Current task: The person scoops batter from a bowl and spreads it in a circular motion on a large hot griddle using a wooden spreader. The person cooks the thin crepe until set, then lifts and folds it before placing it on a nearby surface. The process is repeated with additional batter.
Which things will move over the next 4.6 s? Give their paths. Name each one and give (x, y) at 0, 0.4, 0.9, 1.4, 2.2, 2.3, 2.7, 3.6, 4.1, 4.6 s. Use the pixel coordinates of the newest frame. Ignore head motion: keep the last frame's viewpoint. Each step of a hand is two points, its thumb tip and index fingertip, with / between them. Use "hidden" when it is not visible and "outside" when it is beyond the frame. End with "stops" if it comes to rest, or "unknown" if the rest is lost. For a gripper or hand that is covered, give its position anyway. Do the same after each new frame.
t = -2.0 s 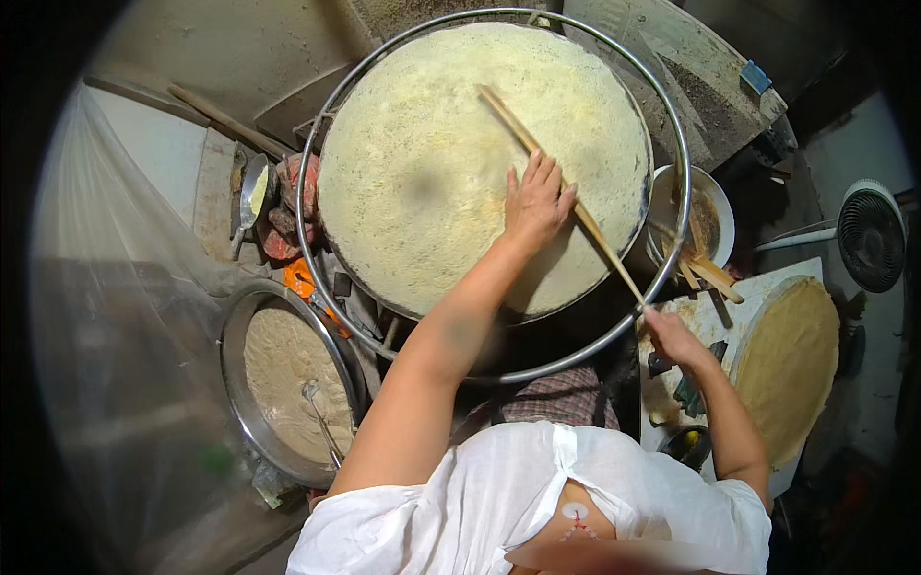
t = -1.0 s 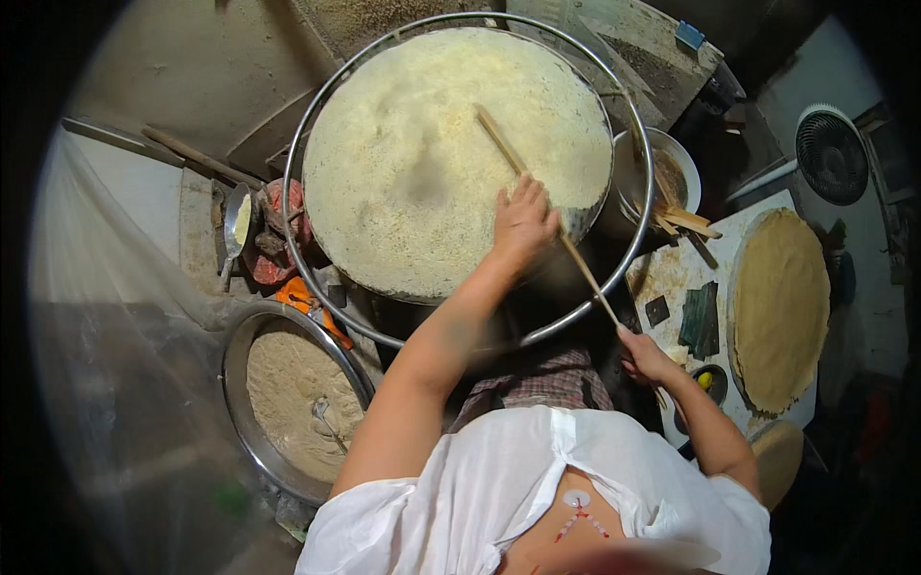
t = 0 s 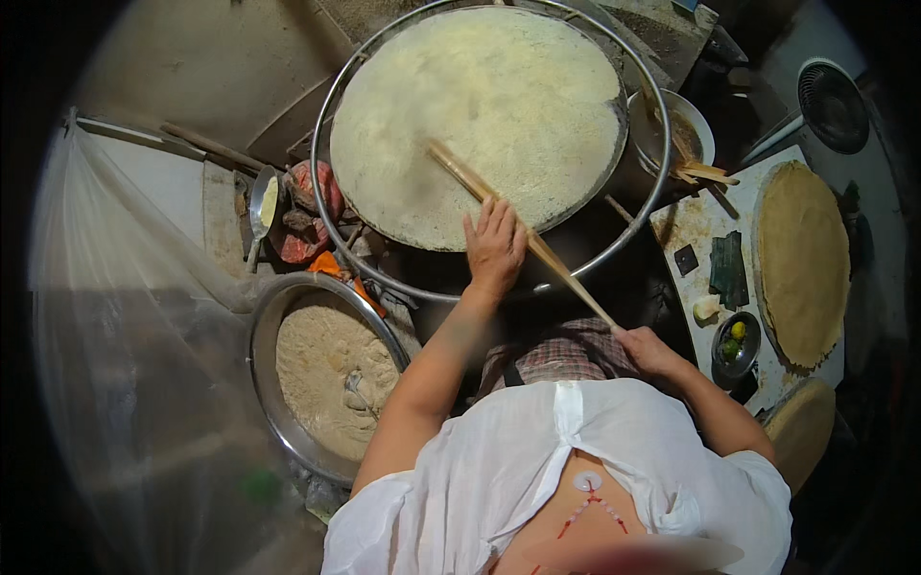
long light wooden spreader: (530, 239) (627, 204) (524, 199) (616, 145) (470, 243) (474, 245) (569, 189) (636, 228) (669, 158) (672, 157)
left hand: (521, 229)/(513, 208) (625, 197)/(619, 172) (511, 183)/(501, 167) (602, 110)/(588, 91) (451, 218)/(429, 199) (457, 227)/(433, 208) (554, 165)/(539, 144) (482, 329)/(468, 344) (509, 329)/(490, 339) (481, 371)/(469, 382)
right hand: (617, 332)/(625, 355) (673, 319)/(677, 339) (621, 271)/(640, 299) (666, 231)/(666, 212) (573, 277)/(561, 251) (580, 290)/(569, 265) (619, 287)/(615, 267) (621, 270)/(616, 280) (730, 240)/(727, 244) (748, 255)/(761, 242)

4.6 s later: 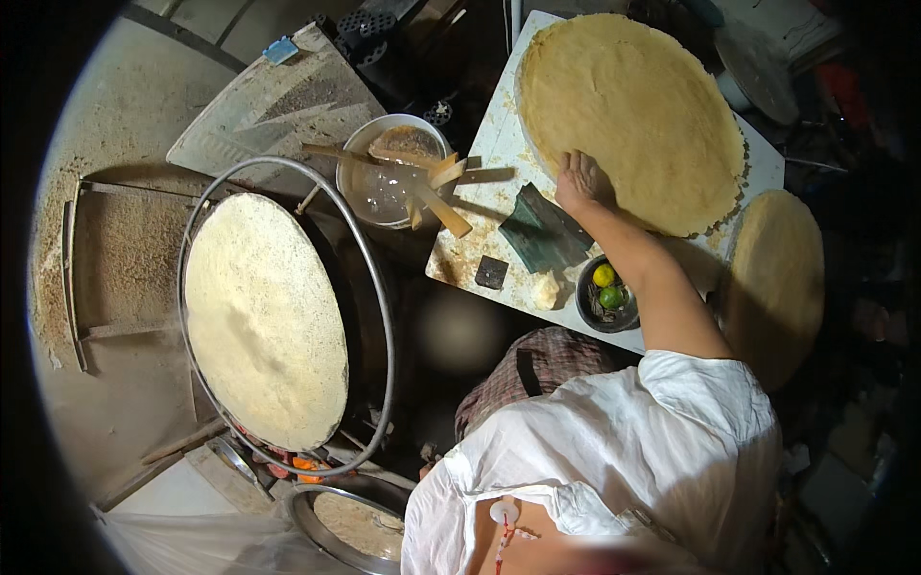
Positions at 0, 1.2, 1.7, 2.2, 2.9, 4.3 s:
large golden crepe: (630, 122) (735, 118) (794, 260) (762, 275) (778, 299) (778, 299)
green plastic scraper: (544, 231) (544, 231) (544, 231) (544, 231) (544, 231) (311, 240)
left hand: (442, 456)/(442, 469) (646, 205)/(664, 235) (717, 213)/(720, 221) (535, 300)/(543, 310) (428, 429)/(437, 434) (320, 459)/(334, 454)

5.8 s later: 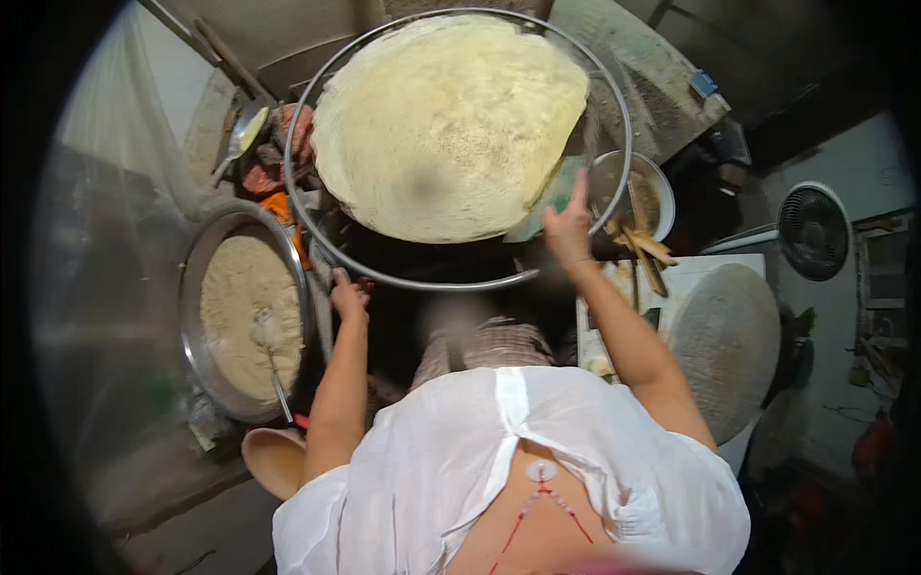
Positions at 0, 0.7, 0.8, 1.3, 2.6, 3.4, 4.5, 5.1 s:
large pale yellow crepe: (449, 126) (447, 127) (454, 120) (435, 119) (440, 106) (508, 33) (504, 150) (790, 318)
green plastic scraper: (551, 198) (518, 208) (509, 203) (477, 208) (400, 205) (441, 85) (660, 347) (660, 347)
left hand: (338, 269)/(357, 276) (396, 366)/(397, 375) (402, 381)/(403, 389) (360, 272)/(385, 286) (371, 209)/(378, 172) outside (372, 243)/(389, 230) (645, 281)/(675, 285)
right hand: (555, 206)/(589, 168) (532, 202)/(568, 167) (520, 202)/(557, 168) (481, 198)/(518, 172) (419, 181)/(428, 175) (471, 97)/(465, 84) (601, 218)/(585, 221) (783, 339)/(772, 332)

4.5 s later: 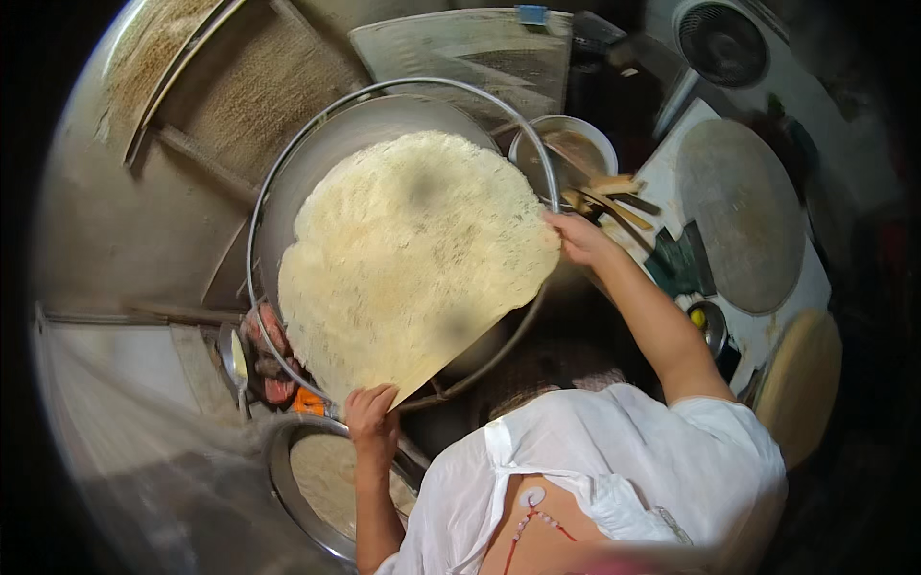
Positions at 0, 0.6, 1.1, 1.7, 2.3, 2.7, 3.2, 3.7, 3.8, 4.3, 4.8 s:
large pale yellow crepe: (414, 259) (804, 174) (738, 212) stops
long-handled metal ladle: hidden hidden hidden (388, 506) (391, 504) (429, 526) (430, 523) (402, 520) (386, 530) (313, 425) (326, 441)
long dark wooden spreader: (583, 165) (583, 165) (583, 165) (584, 162) (578, 203) (578, 237) (578, 205) (589, 210) (590, 193) (473, 246) (427, 298)
lump of pale dough: hidden hidden hidden hidden hidden (400, 499) (408, 489) (372, 492) (350, 498) (332, 325) (438, 281)
left hand: (392, 409)/(394, 392) (619, 264)/(647, 242) (618, 296)/(610, 282) (414, 495)/(412, 504) (420, 520)/(423, 520) (452, 524)/(456, 531) (442, 523)/(452, 531) (422, 504)/(430, 518) (410, 511)/(422, 525) (358, 425)/(364, 434) (379, 453)/(390, 453)
right hand: (541, 216)/(532, 228) (767, 158)/(753, 160) (752, 293)/(747, 292) (615, 170)/(611, 170) (597, 197)/(599, 200) (579, 212)/(570, 227) (588, 176)/(576, 195) (602, 216)/(591, 238) (599, 219)/(596, 237) (544, 298)/(550, 322) (510, 332)/(524, 349)

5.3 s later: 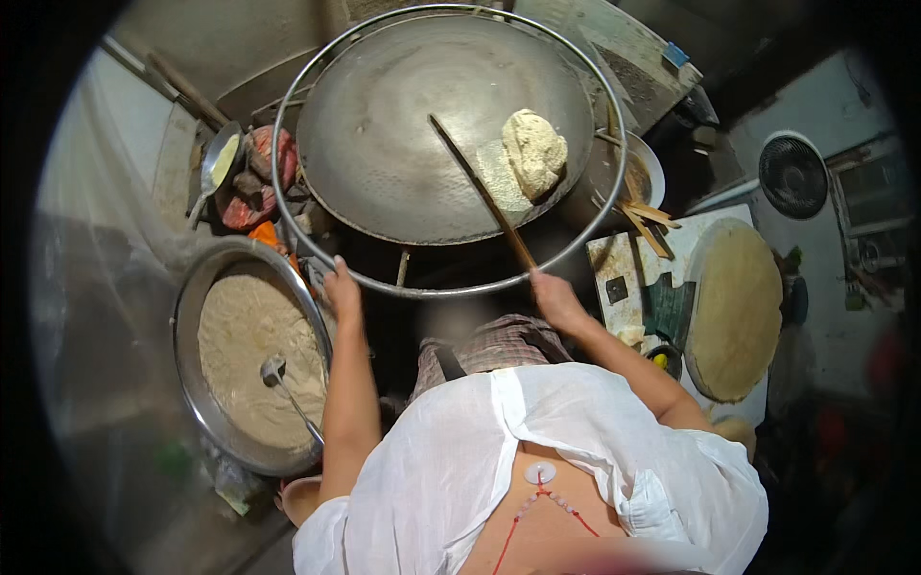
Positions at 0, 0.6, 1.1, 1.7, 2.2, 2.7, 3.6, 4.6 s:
long dark wooden spreader: (486, 196) (519, 172) (551, 177) (529, 194) (549, 155) (497, 181) (536, 178) (505, 214)
lump of pale dough: (534, 152) (560, 148) (561, 160) (557, 164) (564, 160) (559, 168) (552, 170) (545, 173)
left hand: (339, 260)/(342, 273) (311, 254)/(320, 262) (328, 255)/(337, 263) (345, 259)/(336, 266) (338, 264)/(342, 268) (307, 259)/(313, 260) (335, 267)/(337, 268) (361, 262)/(375, 281)
right hand: (546, 258)/(543, 274) (547, 244)/(544, 253) (570, 246)/(570, 243) (564, 275)/(564, 264) (571, 218)/(573, 242) (538, 251)/(539, 249) (562, 271)/(559, 263) (552, 284)/(554, 286)

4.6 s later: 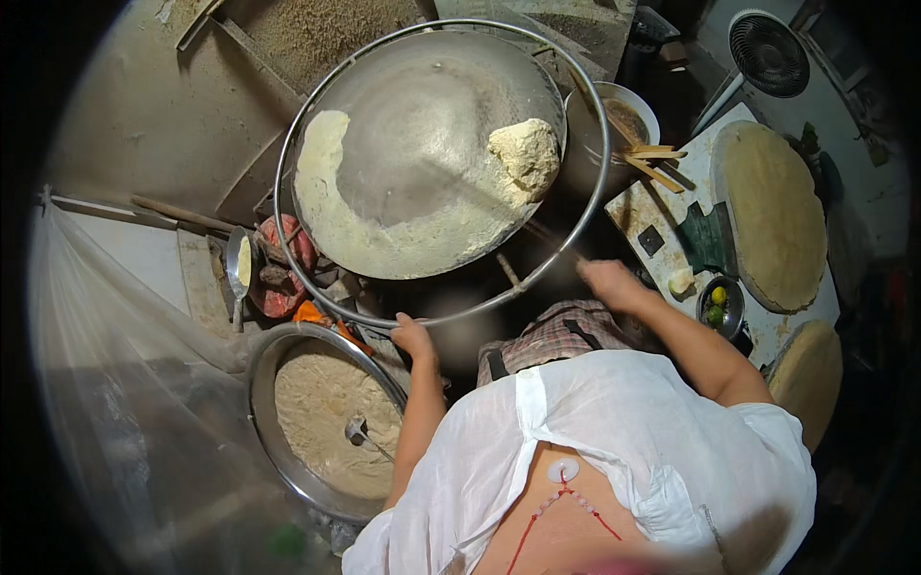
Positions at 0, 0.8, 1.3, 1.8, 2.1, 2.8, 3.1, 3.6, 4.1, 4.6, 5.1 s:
long dark wooden spreader: (507, 213) (522, 170) (506, 163) (527, 168) (504, 203) (510, 216) (505, 176) (531, 177) (514, 159) (495, 213) (525, 178)
lump of pale dough: (525, 158) (522, 155) (519, 140) (525, 146) (529, 139) (531, 140) (527, 139) (522, 149) (527, 140) (519, 149) (513, 156)
left hand: (397, 308)/(417, 320) (385, 304)/(394, 316) (395, 307)/(399, 320) (366, 330)/(384, 329) (392, 306)/(397, 313) (383, 306)/(399, 321) (341, 318)/(346, 322) (372, 310)/(372, 322) (391, 307)/(401, 312) (343, 323)/(352, 321) (360, 303)/(367, 309)
right hand: (578, 260)/(582, 261) (589, 233)/(594, 235) (561, 222)/(571, 240) (587, 238)/(591, 235) (576, 255)/(576, 250) (578, 242)/(585, 255) (569, 219)/(579, 246) (602, 242)/(597, 232) (577, 220)/(585, 236) (585, 241)/(582, 240) (608, 220)/(605, 218)

